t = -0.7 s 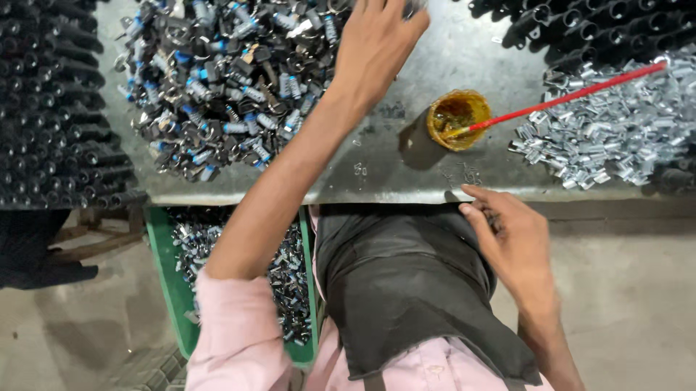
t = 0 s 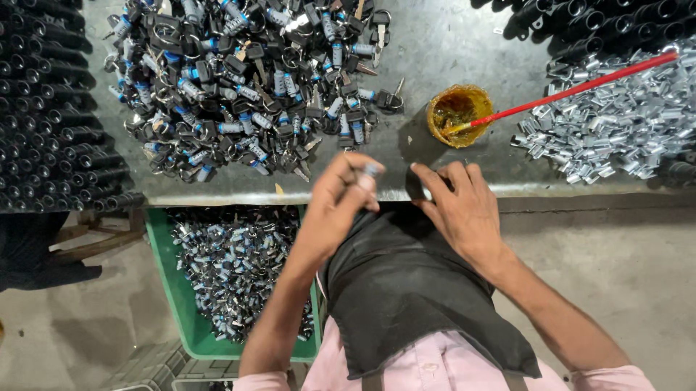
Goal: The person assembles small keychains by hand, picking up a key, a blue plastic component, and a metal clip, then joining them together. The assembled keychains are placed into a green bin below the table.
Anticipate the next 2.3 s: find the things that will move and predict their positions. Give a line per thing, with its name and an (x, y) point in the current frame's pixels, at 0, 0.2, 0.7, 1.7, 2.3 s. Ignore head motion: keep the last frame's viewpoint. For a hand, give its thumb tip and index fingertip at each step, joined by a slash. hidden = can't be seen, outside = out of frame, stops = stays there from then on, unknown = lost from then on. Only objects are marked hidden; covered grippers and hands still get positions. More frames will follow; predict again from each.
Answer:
blue-gray lock cylinder with black key: (369, 176) (380, 201) (398, 185) (418, 207) (416, 160)
red-handled brush: (562, 93) (562, 93) (562, 93) (562, 93) (554, 162)
left hand: (366, 180)/(373, 172) (397, 205)/(404, 198) (409, 187)/(403, 183) (404, 214)/(416, 199) (402, 159)/(416, 155)
right hand: (419, 206)/(416, 171) (421, 214)/(419, 204) (432, 201)/(431, 192) (481, 190)/(508, 150) (577, 156)/(574, 158)

